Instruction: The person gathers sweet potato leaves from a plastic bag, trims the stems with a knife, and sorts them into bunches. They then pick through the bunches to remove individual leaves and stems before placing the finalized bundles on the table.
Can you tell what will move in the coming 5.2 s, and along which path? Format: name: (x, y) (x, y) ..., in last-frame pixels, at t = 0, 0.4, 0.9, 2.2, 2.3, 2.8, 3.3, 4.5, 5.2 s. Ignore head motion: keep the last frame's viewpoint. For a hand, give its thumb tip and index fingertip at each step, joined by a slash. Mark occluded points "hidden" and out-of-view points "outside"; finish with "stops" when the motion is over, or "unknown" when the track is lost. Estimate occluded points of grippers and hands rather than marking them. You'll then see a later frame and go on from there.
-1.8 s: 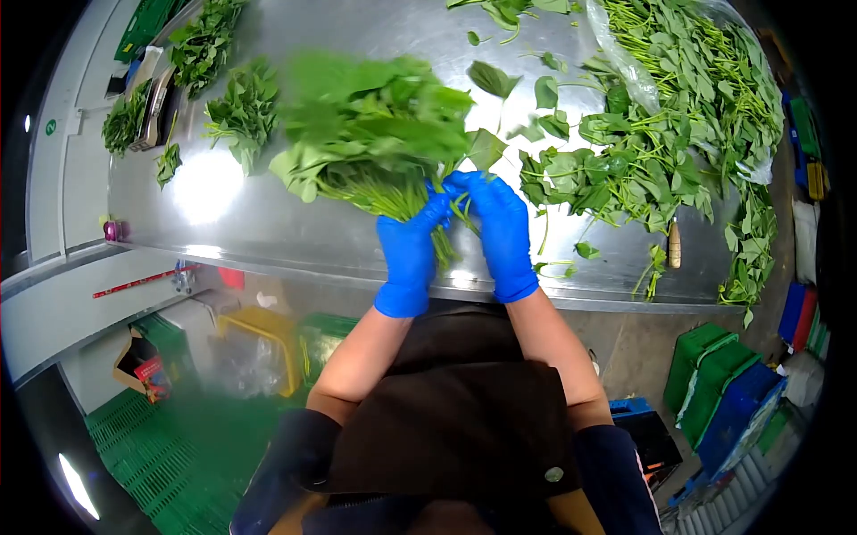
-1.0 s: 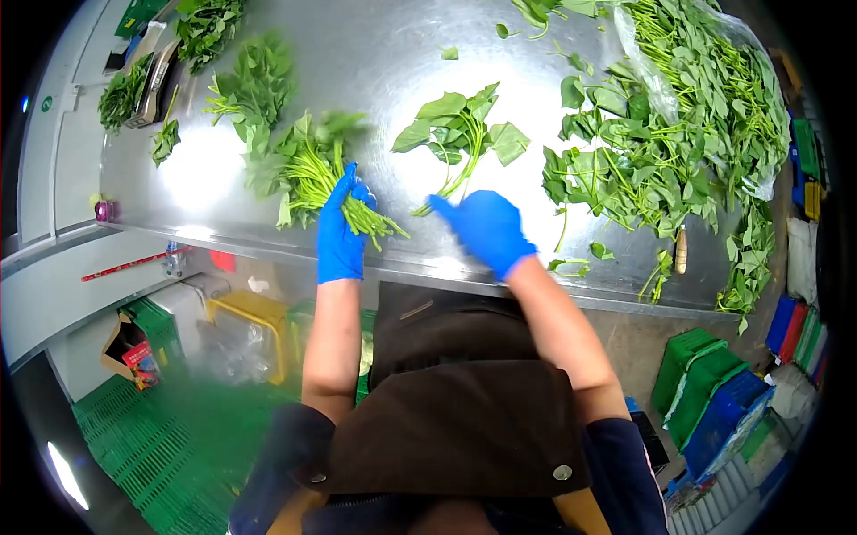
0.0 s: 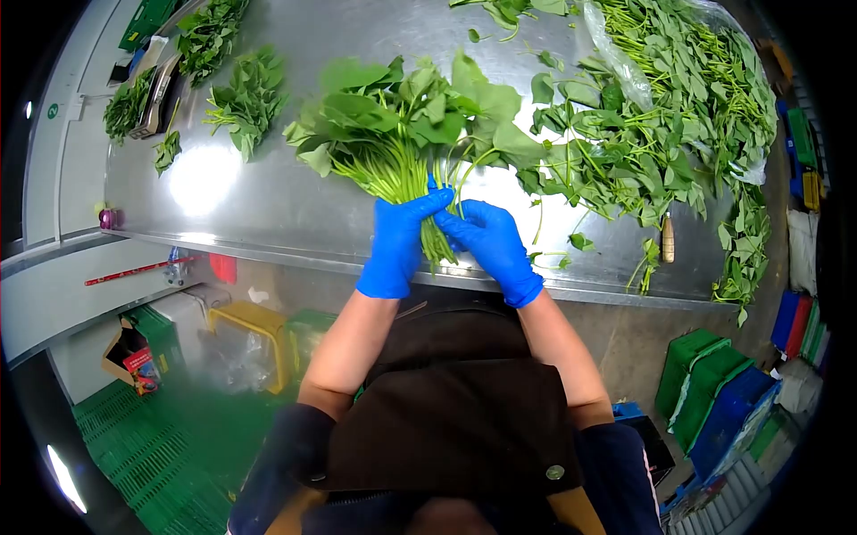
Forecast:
bunch of sorted sweet potato leaves: (395, 140) (386, 135) (398, 135) (375, 147) (379, 147) (325, 147) (207, 180) (248, 110) (248, 110)
curved knife with wooden handle: (668, 230) (668, 230) (668, 230) (668, 230) (668, 230) (668, 230) (668, 230) (668, 230) (715, 244)
pile of loose leaf scraps: (605, 167) (605, 167) (605, 167) (605, 167) (605, 167) (605, 167) (605, 167) (605, 167) (658, 172)
left hand: (445, 189)/(433, 178) (436, 187)/(429, 179) (437, 195)/(432, 188) (399, 209)/(389, 192) (390, 211)/(378, 190) (311, 207)/(304, 188) (188, 185)/(194, 164) (211, 142)/(190, 122) (648, 215)/(668, 147)
right hand: (446, 219)/(447, 225) (455, 193)/(452, 186) (450, 191)/(447, 192) (416, 202)/(404, 190) (405, 205)/(394, 194) (332, 209)/(331, 191) (312, 218)/(309, 209) (548, 207)/(543, 167) (717, 263)/(720, 254)

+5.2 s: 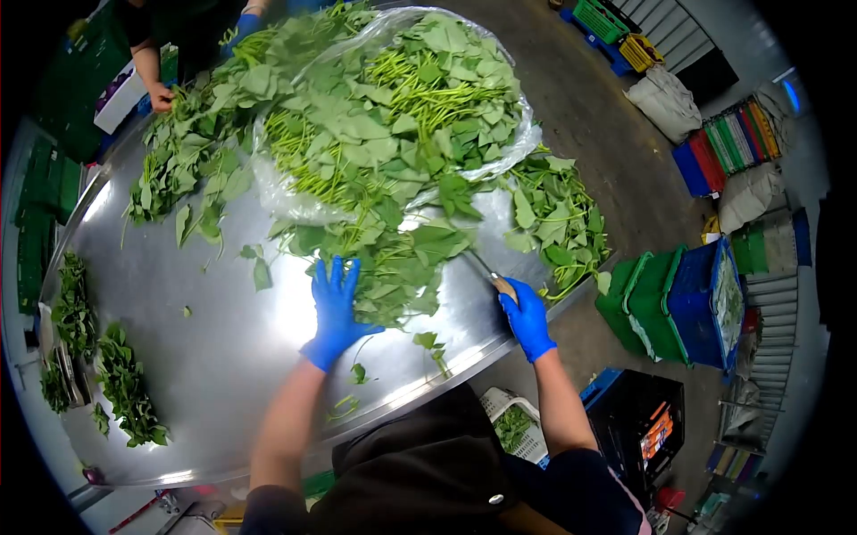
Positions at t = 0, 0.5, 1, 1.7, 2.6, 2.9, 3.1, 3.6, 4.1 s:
curved knife with wooden handle: (493, 277) (490, 264) (568, 187) (490, 247) stops
pile of loose leaf scraps: (391, 265) (526, 237) (566, 206) stops
large bundle of sweet potato leaves: hidden hidden hidden (446, 66) (438, 71) (447, 78) (461, 74) (431, 47) (416, 65)
left hand: (385, 328)/(355, 264) (475, 302)/(470, 260) (474, 310)/(482, 279) (437, 191)/(421, 155) (423, 211)/(422, 173) (418, 211)/(421, 173) (424, 211)/(422, 172) (450, 200)/(435, 170) (474, 154)/(465, 130)
right hand: (503, 296)/(506, 280) (499, 283)/(496, 274) (565, 202)/(559, 202) (480, 127)/(459, 81) (456, 101)/(426, 78) (461, 101)/(443, 87) (478, 102)/(465, 86) (449, 64)/(425, 49) (434, 82)/(380, 55)

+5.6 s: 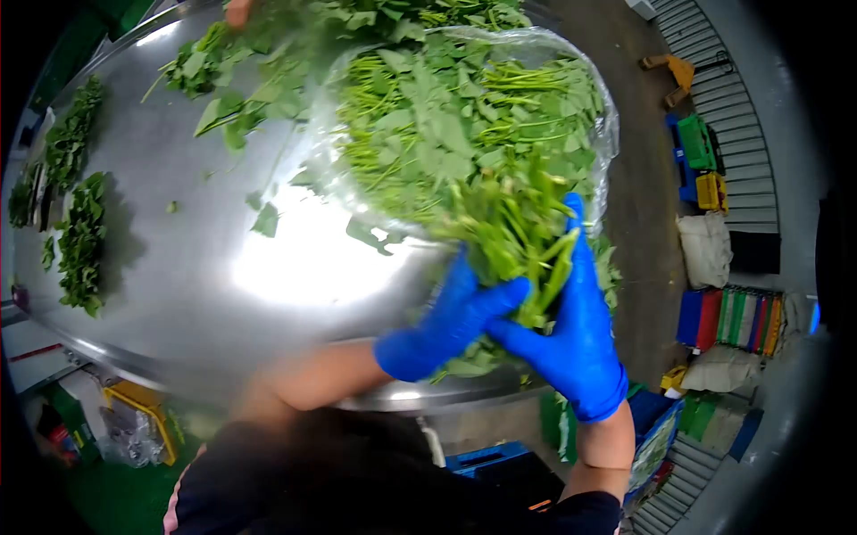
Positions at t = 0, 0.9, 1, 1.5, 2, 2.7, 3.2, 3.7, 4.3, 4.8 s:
curved knife with wooden handle: (495, 316) (495, 316) (495, 316) (495, 316) (491, 308) (245, 233) (263, 245) (260, 274) (328, 304) (337, 326)
large bundle of sweet potato leaves: (509, 254) (204, 315) (204, 318) (204, 318) (214, 330) (199, 332) (194, 328) (196, 330) (202, 332) (191, 345)
left hand: (526, 292)/(521, 233) (202, 288)/(191, 246) (204, 277)/(193, 248) (243, 295)/(199, 250) (233, 299)/(207, 276) (244, 301)/(212, 269) (245, 299)/(216, 277) (243, 296)/(217, 274) (244, 294)/(222, 279) (196, 294)/(179, 245)
right hand: (512, 312)/(573, 202) (257, 310)/(268, 287) (241, 314)/(257, 288) (225, 329)/(240, 298) (505, 332)/(511, 319) (236, 272)/(252, 266) (254, 294)/(267, 278) (256, 297)/(263, 285) (325, 329)/(338, 320) (325, 352)/(333, 322)

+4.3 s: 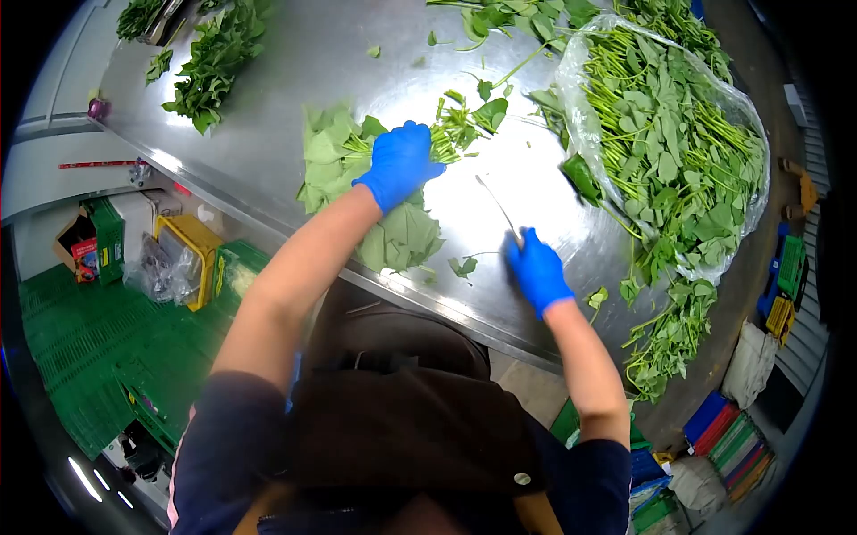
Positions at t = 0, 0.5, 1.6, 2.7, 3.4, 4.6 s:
curved knife with wooden handle: (508, 221) (521, 245) (534, 274) stops
large bundle of sweet potato leaves: (372, 185) (369, 190) (358, 192) (390, 204) (397, 216) (376, 127)
left hand: (442, 169)/(422, 143) (415, 140)/(403, 84) (317, 179)/(333, 174) (366, 225)/(377, 212) (358, 248)/(372, 232) (328, 118)/(358, 93)
right hand: (509, 242)/(521, 239) (517, 264)/(539, 239) (392, 234)/(398, 221) (399, 229)/(411, 217) (416, 250)/(419, 234) (433, 162)/(437, 105)

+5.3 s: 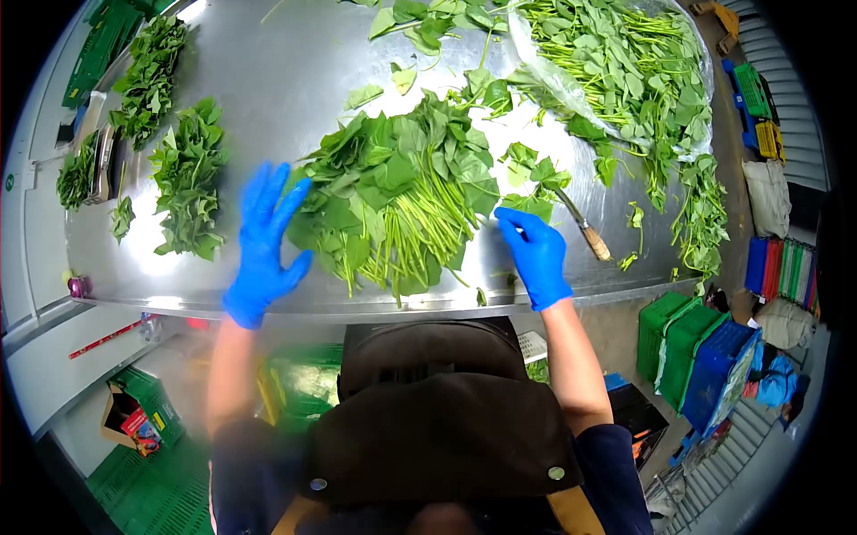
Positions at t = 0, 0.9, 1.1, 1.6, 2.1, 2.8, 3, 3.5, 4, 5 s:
small handful of leafy sprigs: hidden (466, 157) (478, 174) (432, 152) (487, 145) (412, 159) (362, 160) (396, 160) (493, 147) (499, 143)
left hand: (314, 244)/(319, 184) (499, 206)/(491, 215) (508, 230)/(503, 225) (480, 178)/(484, 176) (524, 196)/(528, 186) (459, 208)/(467, 205) (386, 187)/(407, 187) (465, 201)/(475, 190) (523, 209)/(524, 204) (534, 227)/(531, 214)
right hand: (500, 227)/(502, 216) (500, 251)/(504, 231) (507, 253)/(492, 256) (580, 228)/(568, 220) (536, 230)/(528, 221) (558, 211)/(550, 190) (548, 201)/(534, 196) (521, 215)/(521, 213) (530, 245)/(539, 232) (553, 210)/(553, 198)

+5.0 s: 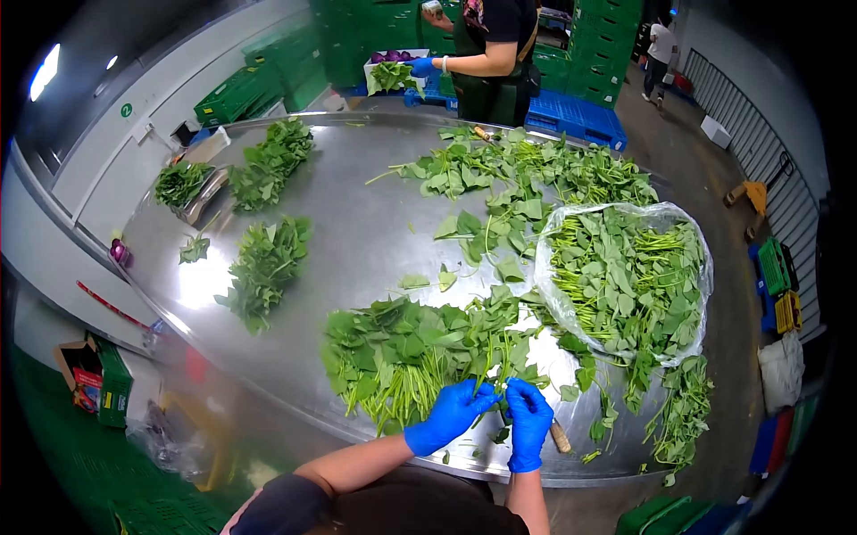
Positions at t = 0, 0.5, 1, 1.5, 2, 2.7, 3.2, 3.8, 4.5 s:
small handful of leafy sprigs: (485, 341) (458, 331) (499, 342) (426, 341) (468, 354) (452, 372) (368, 357) (398, 340) (495, 330)
left hand: (493, 401)/(494, 394) (480, 366)/(489, 367) (506, 393)/(512, 392) (467, 375)/(476, 381) (473, 408)/(475, 411) (487, 414)/(496, 421) (375, 371)/(390, 367) (424, 373)/(438, 369) (502, 369)/(501, 363)
right hand: (509, 393)/(513, 385) (564, 396)/(549, 384) (503, 411)/(498, 409) (519, 395)/(515, 384) (479, 401)/(478, 394) (517, 429)/(516, 423) (497, 421)/(491, 416) (480, 390)/(481, 391) (493, 408)/(500, 403)

